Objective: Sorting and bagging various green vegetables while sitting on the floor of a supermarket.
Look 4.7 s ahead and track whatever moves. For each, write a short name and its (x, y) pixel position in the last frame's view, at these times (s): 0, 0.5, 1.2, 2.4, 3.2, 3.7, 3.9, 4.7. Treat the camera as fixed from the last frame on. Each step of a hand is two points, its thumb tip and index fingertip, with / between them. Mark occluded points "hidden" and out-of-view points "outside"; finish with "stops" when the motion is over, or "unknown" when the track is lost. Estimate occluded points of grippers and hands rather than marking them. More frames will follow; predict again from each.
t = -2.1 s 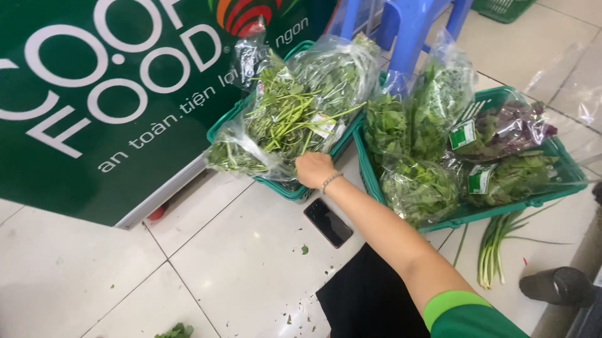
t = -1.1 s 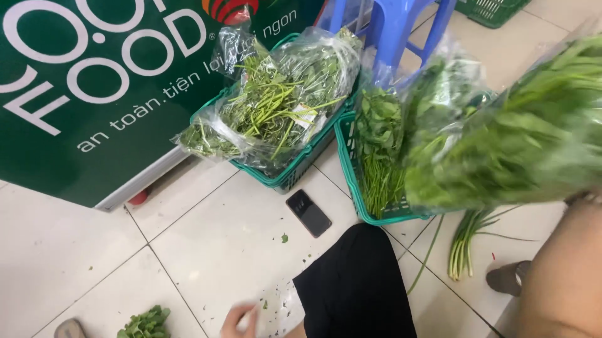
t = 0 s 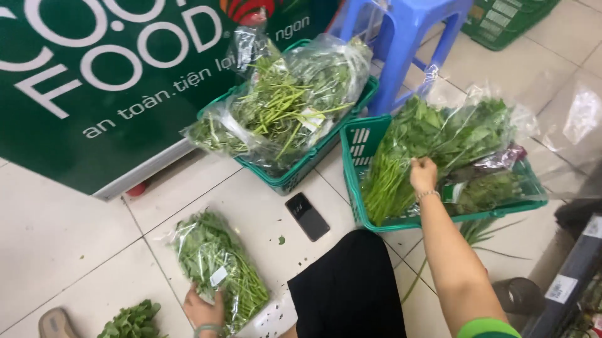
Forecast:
small clear bag of water spinach: (219, 269) (190, 293) stops
clear bag of water spinach: (406, 158) (375, 180) (246, 258) (265, 242) stops
large clear bag of water spinach: (475, 131) (475, 131) (475, 131) (400, 151) outside (183, 315) (244, 265) (240, 281)
smartphone in brown case: (307, 217) (307, 217) (307, 217) (307, 217) (313, 220) (312, 217) (319, 220) outside
left hand: (218, 288)/(189, 284) (309, 303)/(273, 267) (257, 288)/(254, 272) (271, 254)/(272, 236) outside outside (249, 322)/(240, 316) outside
right hand: (410, 154)/(414, 159) (407, 237)/(414, 241) (375, 195)/(373, 190) (442, 169)/(442, 163) (315, 230)/(318, 210) (319, 245)/(326, 207) (319, 241)/(334, 209) outside/(309, 319)

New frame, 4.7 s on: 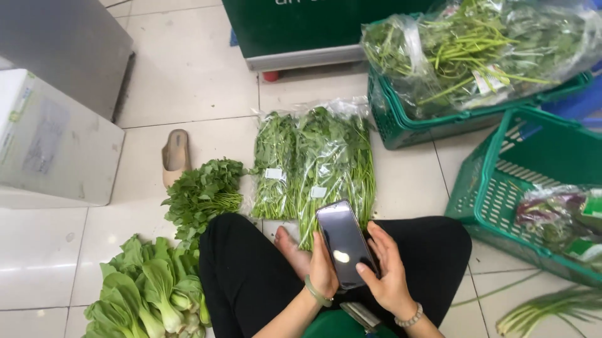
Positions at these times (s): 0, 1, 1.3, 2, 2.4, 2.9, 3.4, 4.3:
large clear bag of water spinach: (325, 171) (325, 171) (325, 171) (297, 166) (290, 154) (290, 149) stops
smartphone in brown case: (346, 244) (339, 291) (329, 284) (262, 278) (239, 278) (229, 274) (273, 255) (314, 225)
left hand: (315, 235)/(287, 224) (306, 277)/(299, 247) (296, 275)/(313, 258) (224, 284)/(246, 257) (202, 288)/(224, 260) (195, 282)/(214, 255) (249, 255)/(260, 231) (286, 235)/(299, 198)
right hand: (358, 266)/(374, 231) (350, 331)/(369, 284) (347, 330)/(360, 279) (301, 234)/(300, 203) (295, 229)/(311, 210) (350, 233)/(365, 224) (388, 207)/(395, 197) (344, 264)/(322, 220)

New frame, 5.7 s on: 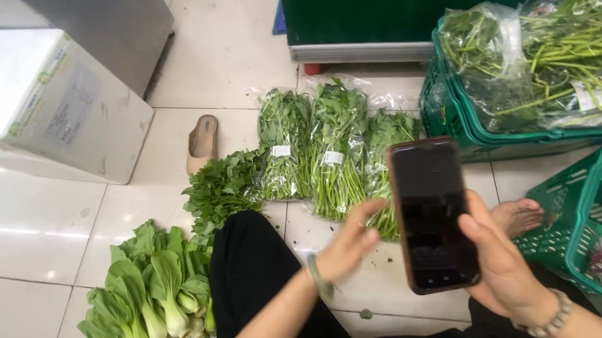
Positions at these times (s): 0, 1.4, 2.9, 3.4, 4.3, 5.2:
large clear bag of water spinach: (338, 148) (343, 158) (347, 119) (351, 121) (350, 123) (345, 136)
smartphone in brown case: (434, 215) (411, 217) (374, 252) (375, 250) (375, 246) (370, 243)
left hand: (374, 232)/(374, 199) (344, 206)/(340, 203) (351, 232)/(354, 214) (344, 225)/(352, 216) (333, 226)/(342, 222) (353, 201)/(333, 168)
right hand: (462, 220)/(437, 194) (432, 216)/(414, 192) (393, 303)/(399, 223) (393, 301)/(398, 222) (396, 298)/(396, 221) (393, 295)/(381, 225)

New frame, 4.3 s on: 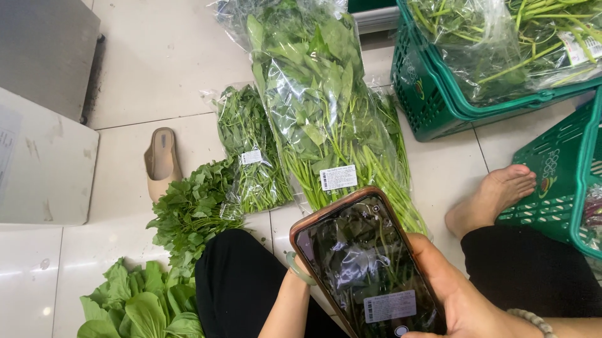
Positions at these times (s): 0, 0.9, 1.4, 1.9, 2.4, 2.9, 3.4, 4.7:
large clear bag of water spinach: (322, 117) (302, 182) stops
smartphone in brown case: (369, 272) (363, 273) (367, 264) (379, 249) (377, 249) (376, 249) (377, 250) (364, 273)
left hand: (324, 228)/(333, 222) (333, 238)/(304, 197) (326, 263)/(303, 194) (357, 297)/(335, 213) (360, 301)/(334, 212) (362, 303)/(333, 211) (366, 305)/(334, 211) (339, 254)/(303, 200)
right hand: (401, 336)/(387, 236) (397, 319)/(373, 239) (406, 316)/(382, 234) (411, 302)/(393, 217) (406, 302)/(386, 218) (405, 301)/(387, 216) (403, 301)/(385, 217) (390, 316)/(371, 239)

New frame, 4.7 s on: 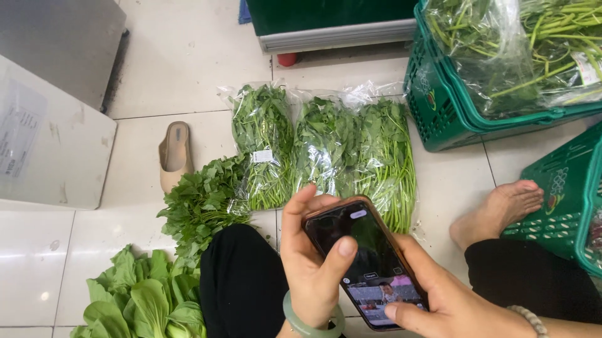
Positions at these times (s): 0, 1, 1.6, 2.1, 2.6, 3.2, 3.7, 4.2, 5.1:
smartphone in brown case: (370, 264) (371, 257) (378, 239) (373, 237) (365, 245) (370, 241) stops
left hand: (349, 241)/(316, 190) (327, 259)/(335, 234) (348, 288)/(342, 269) (348, 289)/(355, 276) (322, 265)/(292, 178) (361, 290)/(324, 206) (358, 307)/(323, 207) (364, 314)/(324, 208) (364, 311)/(327, 208)
right hand: (391, 308)/(377, 234) (419, 318)/(392, 230) (426, 308)/(386, 209) (420, 305)/(389, 213) (412, 306)/(380, 216) (417, 300)/(381, 212) (418, 308)/(382, 212) (417, 306)/(383, 214) (419, 302)/(384, 209)

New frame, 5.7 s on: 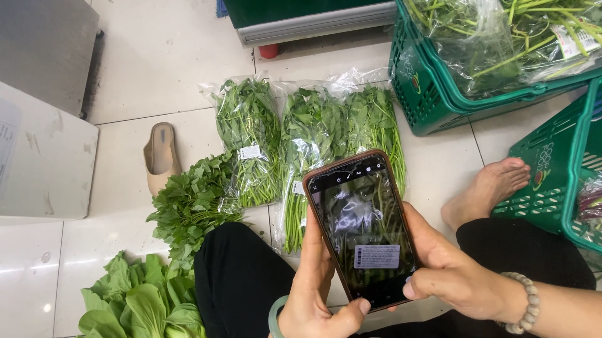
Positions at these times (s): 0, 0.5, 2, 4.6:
large clear bag of water spinach: (309, 154) (309, 154) (313, 177) (379, 153)
smartphone in brown case: (362, 233) (361, 235) (419, 197) (489, 216)
bag of purple amaranth leaves: (591, 205) (591, 205) (591, 205) outside
left hand: (360, 301)/(316, 203) (359, 305)/(316, 203) (309, 225)/(292, 200) unknown
right hand: (414, 288)/(378, 199) (417, 294)/(378, 208) (435, 223)/(420, 181) outside

